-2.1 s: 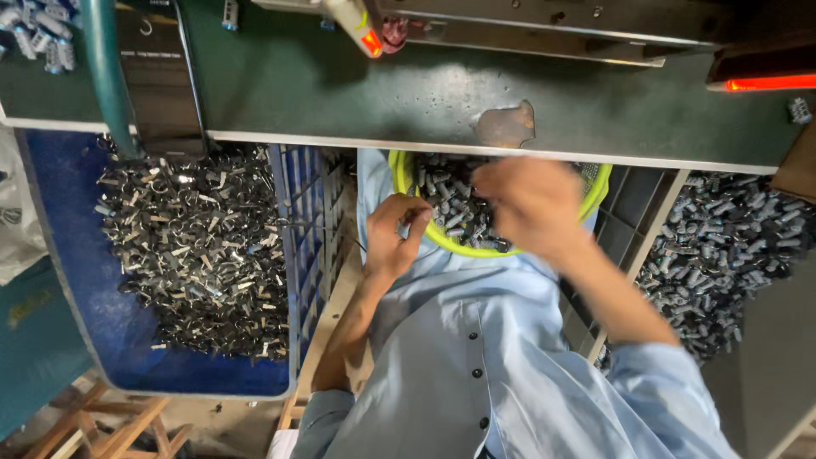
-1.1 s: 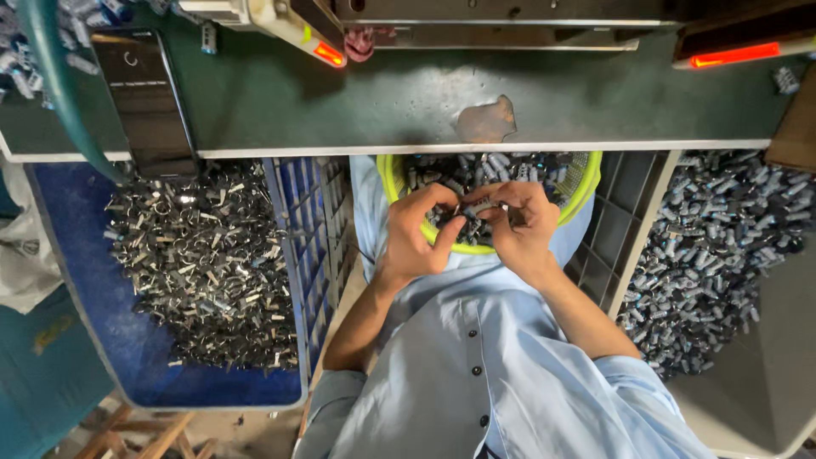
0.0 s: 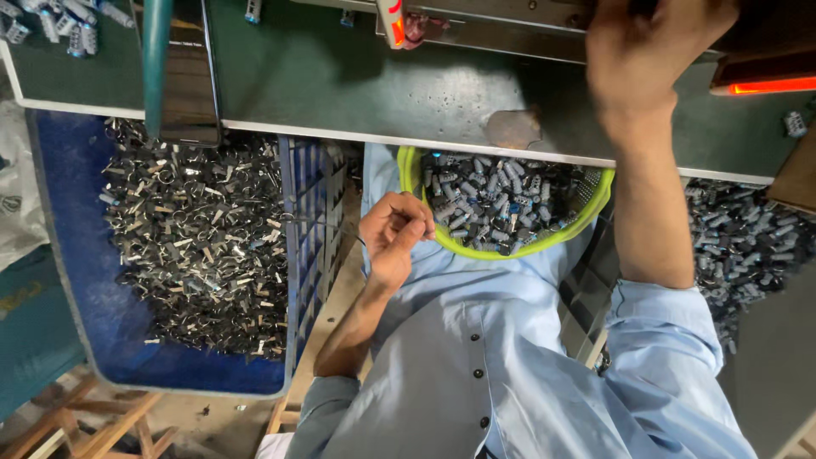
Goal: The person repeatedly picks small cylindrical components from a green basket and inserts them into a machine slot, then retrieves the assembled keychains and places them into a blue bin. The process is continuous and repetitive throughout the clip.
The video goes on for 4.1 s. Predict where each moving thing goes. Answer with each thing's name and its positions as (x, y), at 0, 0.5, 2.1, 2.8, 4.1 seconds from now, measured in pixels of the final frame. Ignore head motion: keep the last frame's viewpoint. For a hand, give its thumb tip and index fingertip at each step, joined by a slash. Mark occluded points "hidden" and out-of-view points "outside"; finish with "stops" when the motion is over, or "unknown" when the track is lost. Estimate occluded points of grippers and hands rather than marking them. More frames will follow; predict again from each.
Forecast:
small grey-blue cylindrical component: hidden hidden hidden (485, 218) (463, 227)
small black metal clip: hidden hidden hidden (457, 222) (429, 230)
left hand: (417, 226)/(418, 218) (436, 225)/(431, 216) (465, 185)/(463, 178) (473, 225)/(468, 220) (443, 232)/(426, 221)

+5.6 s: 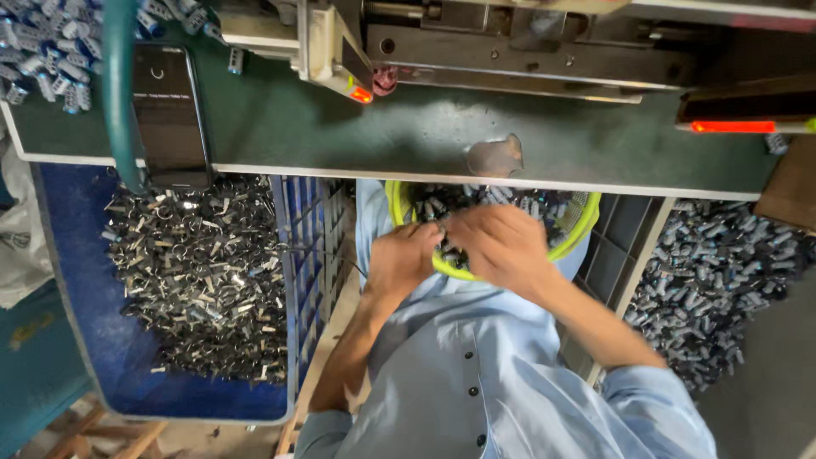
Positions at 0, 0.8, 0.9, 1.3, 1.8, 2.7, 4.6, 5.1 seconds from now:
small grey-blue cylindrical component: hidden (456, 234) (459, 240) (507, 219) (506, 220) hidden hidden hidden
left hand: (435, 234)/(433, 229) (447, 232)/(434, 222) (448, 244)/(433, 230) (454, 254)/(448, 245) (450, 258)/(438, 243) (428, 254)/(417, 241) (464, 215)/(469, 201) (444, 224)/(443, 215)
right hand: (473, 236)/(459, 234) (472, 230)/(461, 225) (480, 235)/(467, 234) (495, 225)/(519, 206) (500, 223)/(524, 209) (583, 123)/(563, 110) unknown

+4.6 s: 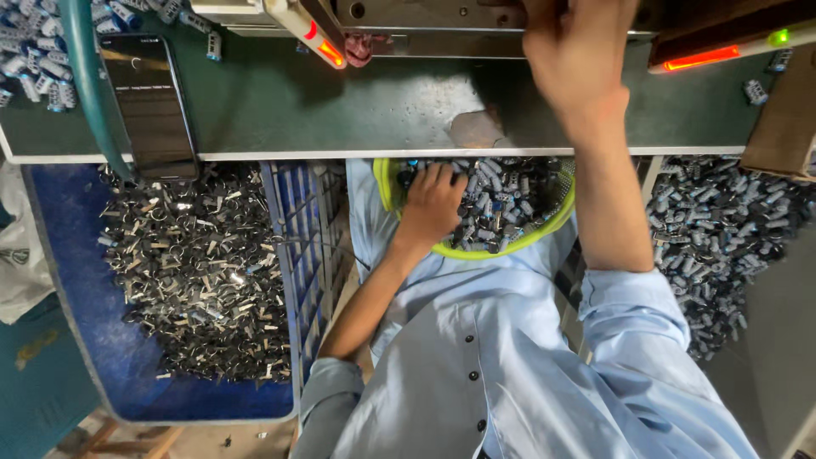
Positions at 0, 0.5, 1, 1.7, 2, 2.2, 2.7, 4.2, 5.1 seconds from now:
small grey-blue cylindrical component: hidden (453, 206) (460, 202) (562, 31) hidden hidden hidden hidden hidden
small grey-blue cylindrical component: hidden hidden hidden hidden hidden hidden hidden (471, 234) (555, 128)
left hand: (457, 197)/(460, 182) (436, 205)/(434, 195) (444, 217)/(445, 208) (252, 247)/(274, 241) (400, 246)/(409, 230) (443, 214)/(447, 208) (440, 203)/(449, 181) (457, 245)/(450, 232) (449, 246)/(446, 229)

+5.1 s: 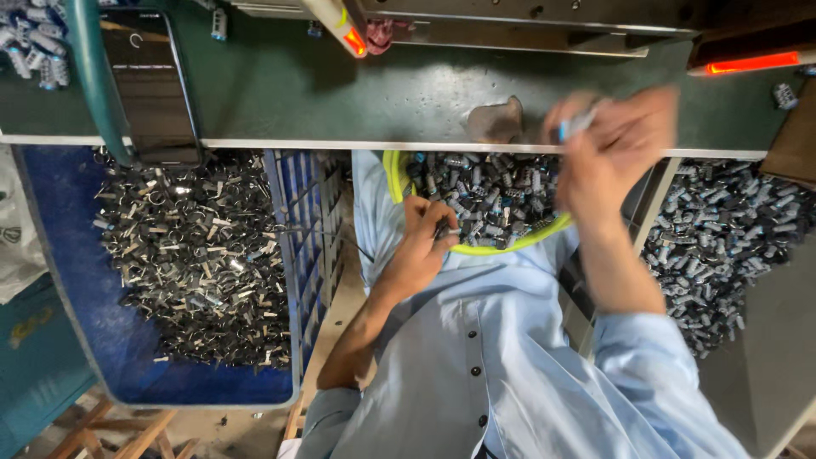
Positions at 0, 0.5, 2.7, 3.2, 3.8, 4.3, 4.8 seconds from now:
small grey-blue cylindrical component: hidden hidden hidden hidden (497, 201) (573, 126) hidden
small black metal clip: (444, 231) (403, 223) hidden hidden hidden hidden hidden
left hand: (455, 240)/(453, 223) (423, 227)/(417, 209) (480, 166)/(479, 156) (493, 184)/(485, 177) (474, 215)/(483, 204) (441, 218)/(450, 223) (423, 219)/(438, 233)
right hand: (576, 123)/(597, 111) (602, 15)/outside outside/(571, 2) (514, 186)/(509, 173) (490, 204)/(513, 195) (564, 121)/(607, 118) unknown

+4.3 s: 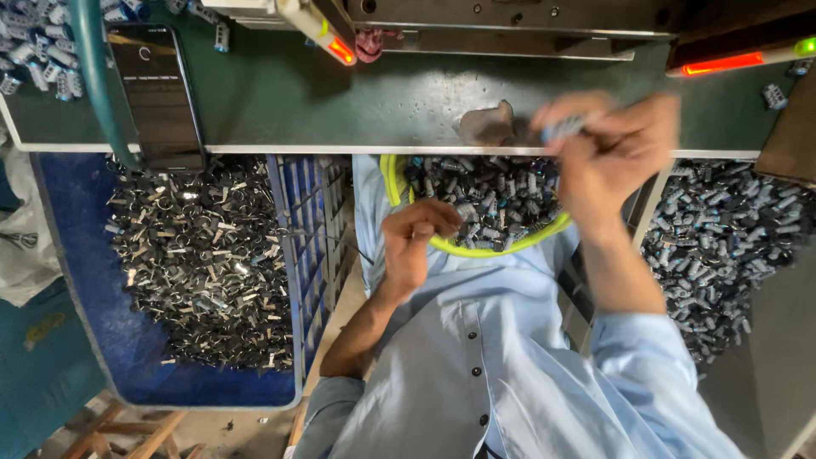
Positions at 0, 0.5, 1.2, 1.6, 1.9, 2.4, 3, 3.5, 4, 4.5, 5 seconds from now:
small grey-blue cylindrical component: hidden hidden (468, 208) (507, 173) hidden hidden hidden hidden hidden hidden hidden
small grey-blue cylindrical component: hidden hidden hidden hidden hidden hidden hidden hidden (463, 207) (483, 196) hidden
left hand: (436, 220)/(447, 226) (420, 222)/(436, 236) (448, 218)/(443, 207) (249, 252)/(292, 281) (337, 254)/(387, 256) (342, 242)/(372, 234) (390, 235)/(405, 228) (454, 217)/(444, 194) (437, 225)/(450, 214) (418, 227)/(422, 226) (431, 243)/(417, 239)

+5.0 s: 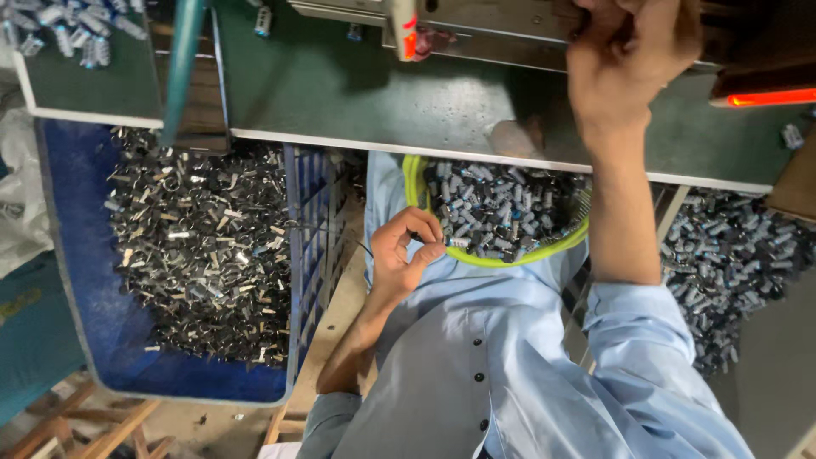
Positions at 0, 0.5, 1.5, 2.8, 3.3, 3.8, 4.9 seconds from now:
small grey-blue cylindrical component: (458, 242) (440, 226) (518, 181) hidden hidden hidden hidden
small grey-blue cylindrical component: hidden hidden hidden (476, 217) (492, 220) (517, 203) hidden
left hand: (443, 248)/(430, 243) (432, 233)/(422, 226) (268, 253)/(315, 274) (471, 230)/(472, 208) (466, 223)/(463, 213) (428, 253)/(432, 259) (468, 156)/(478, 134)
right hand: (614, 1)/outside (448, 229)/(459, 195) (520, 172)/(546, 168) (490, 220)/(491, 201) (479, 224)/(489, 208) (512, 201)/(539, 194) (609, 17)/(603, 8)

